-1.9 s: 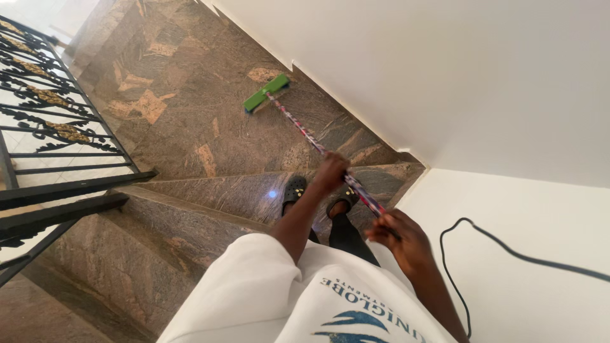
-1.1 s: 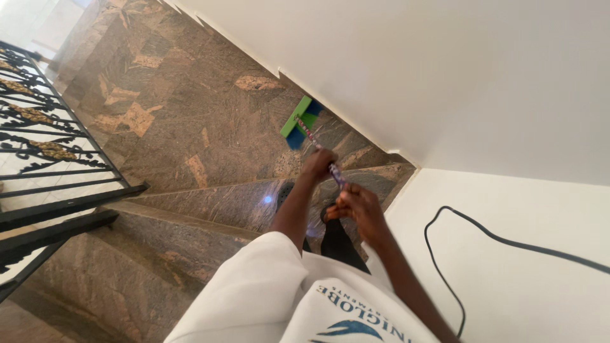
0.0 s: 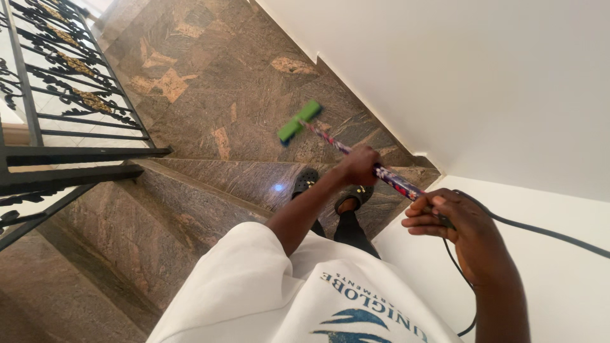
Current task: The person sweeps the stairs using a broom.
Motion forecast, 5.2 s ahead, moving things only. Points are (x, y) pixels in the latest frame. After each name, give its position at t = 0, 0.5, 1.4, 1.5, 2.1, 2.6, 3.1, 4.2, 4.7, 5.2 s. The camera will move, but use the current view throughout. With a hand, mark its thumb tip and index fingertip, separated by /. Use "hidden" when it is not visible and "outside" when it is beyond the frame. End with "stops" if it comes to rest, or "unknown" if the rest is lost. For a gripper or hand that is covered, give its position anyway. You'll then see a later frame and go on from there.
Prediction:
green broom with floral handle: (335, 144) (298, 157) (322, 159) (312, 152) (288, 122) (278, 134) (262, 139) (224, 130) (211, 117) (168, 109)
left hand: (377, 173)/(375, 175) (323, 188)/(324, 186) (361, 180)/(364, 177) (354, 178)/(354, 171) (335, 149)/(329, 147) (321, 144)/(321, 144) (300, 149)/(303, 155) (266, 122)/(269, 119) (255, 118)/(255, 120) (219, 113)/(218, 114)
right hand: (439, 196)/(420, 206) (342, 218)/(338, 232) (351, 178)/(350, 197) (343, 182)/(341, 190) (346, 184)/(345, 185) (310, 117)/(310, 128) (282, 171)/(279, 165) (215, 80)/(220, 92) (216, 99)/(218, 105) (184, 106)/(180, 105)

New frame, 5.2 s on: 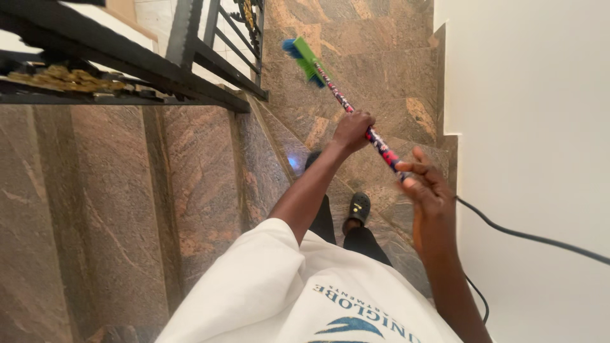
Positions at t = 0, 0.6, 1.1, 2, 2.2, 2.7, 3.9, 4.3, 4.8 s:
green broom with floral handle: (343, 102) (303, 111) (311, 132) (322, 157) (320, 153) (330, 103) (380, 59) (405, 92) (390, 88)
left hand: (370, 130)/(368, 130) (339, 136)/(339, 134) (346, 155)/(343, 157) (351, 184)/(350, 183) (342, 186)/(337, 184) (358, 154)/(347, 151) (393, 109)/(386, 109) (412, 132)/(409, 132) (387, 134)/(388, 128)
right hand: (410, 184)/(403, 175) (391, 133)/(381, 148) (334, 176)/(330, 186) (360, 205)/(354, 217) (327, 226)/(337, 240) (340, 222)/(361, 237) (398, 162)/(409, 181) (470, 129)/(463, 156) (412, 134)/(412, 128)

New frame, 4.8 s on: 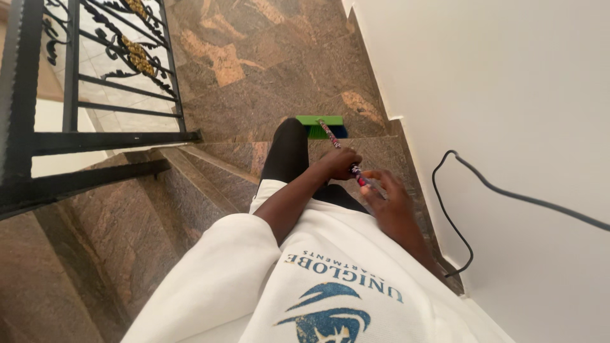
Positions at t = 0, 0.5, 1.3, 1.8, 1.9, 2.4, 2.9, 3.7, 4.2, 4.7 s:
green broom with floral handle: (335, 141) (319, 127) (337, 98) (347, 78) (356, 81) (359, 96) (371, 117) (334, 53) (352, 110) (326, 22)
left hand: (354, 175)/(353, 168) (340, 161)/(340, 160) (364, 141)/(362, 141) (371, 131)/(373, 130) (380, 137)/(379, 136) (369, 150)/(367, 150) (382, 169)/(384, 169) (366, 113)/(359, 112) (369, 156)/(367, 154) (342, 89)/(341, 78)
right hand: (364, 193)/(362, 186) (349, 197)/(344, 196) (358, 124)/(352, 129) (395, 156)/(391, 150) (406, 163)/(402, 157) (372, 179)/(368, 178) (401, 187)/(395, 183) (367, 156)/(362, 150) (379, 147)/(369, 151) (342, 104)/(336, 101)

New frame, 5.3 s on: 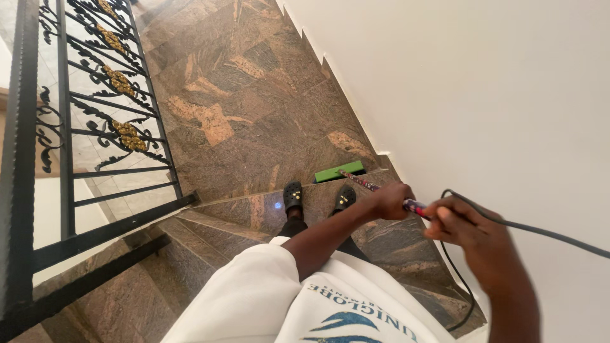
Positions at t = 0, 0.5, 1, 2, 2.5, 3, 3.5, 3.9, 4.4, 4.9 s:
green broom with floral handle: (364, 184) (309, 144) (342, 191) (384, 142) (449, 207) (384, 156) (384, 248) (367, 245) (359, 236) (315, 170)
left hand: (406, 207)/(403, 212) (338, 181)/(337, 181) (383, 215)/(382, 219) (419, 167)/(414, 169) (481, 210)/(483, 215) (401, 184)/(403, 179) (423, 222)/(434, 215) (366, 231)/(369, 232) (393, 229)/(390, 232) (351, 178)/(347, 183)
right hand: (443, 208)/(430, 211) (355, 230)/(349, 229) (412, 274)/(399, 269) (463, 241)/(452, 238) (547, 257)/(523, 252) (446, 257)/(427, 259) (477, 291)/(458, 285) (409, 300)/(399, 286) (402, 291)/(404, 291) (351, 234)/(347, 222)

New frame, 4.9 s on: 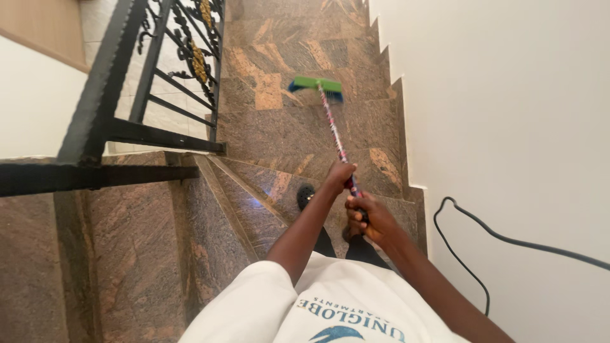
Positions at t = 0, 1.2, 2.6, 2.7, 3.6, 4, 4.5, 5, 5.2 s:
green broom with floral handle: (335, 135) (302, 148) (318, 146) (316, 139) (271, 124) (233, 121) (234, 84) (228, 75) (232, 105)
left hand: (359, 163)/(353, 167) (322, 159)/(319, 164) (334, 152)/(339, 163) (330, 154)/(338, 162) (314, 148)/(308, 151) (280, 147)/(270, 144) (273, 103)/(262, 107) (272, 96)/(267, 110) (278, 112)/(271, 126)
right hand: (350, 199)/(348, 190) (309, 210)/(312, 203) (345, 193)/(345, 187) (344, 196)/(342, 184) (342, 168)/(334, 153) (267, 134)/(261, 139) (237, 97)/(248, 110) (228, 91)/(251, 119) (247, 83)/(257, 113)

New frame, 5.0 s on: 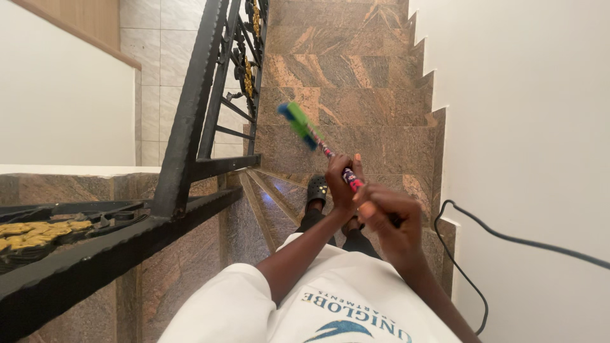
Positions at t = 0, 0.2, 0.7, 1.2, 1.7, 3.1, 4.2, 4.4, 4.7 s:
green broom with floral handle: (327, 152) (324, 178) (349, 146) (392, 170) (365, 170) (307, 129) (365, 154) (365, 124) (393, 137)
left hand: (357, 159)/(350, 173) (360, 174)/(351, 187) (366, 174)/(358, 170) (426, 199)/(419, 201) (375, 204)/(373, 200) (308, 144)/(309, 149) (362, 182)/(360, 182) (360, 167)/(361, 165) (403, 186)/(395, 185)
right hand: (363, 210)/(374, 229) (370, 187)/(371, 212) (316, 236)/(335, 237) (471, 237)/(482, 261) (385, 229)/(394, 241) (297, 216)/(308, 215) (364, 212)/(374, 216) (361, 220)/(378, 232) (433, 224)/(435, 243)

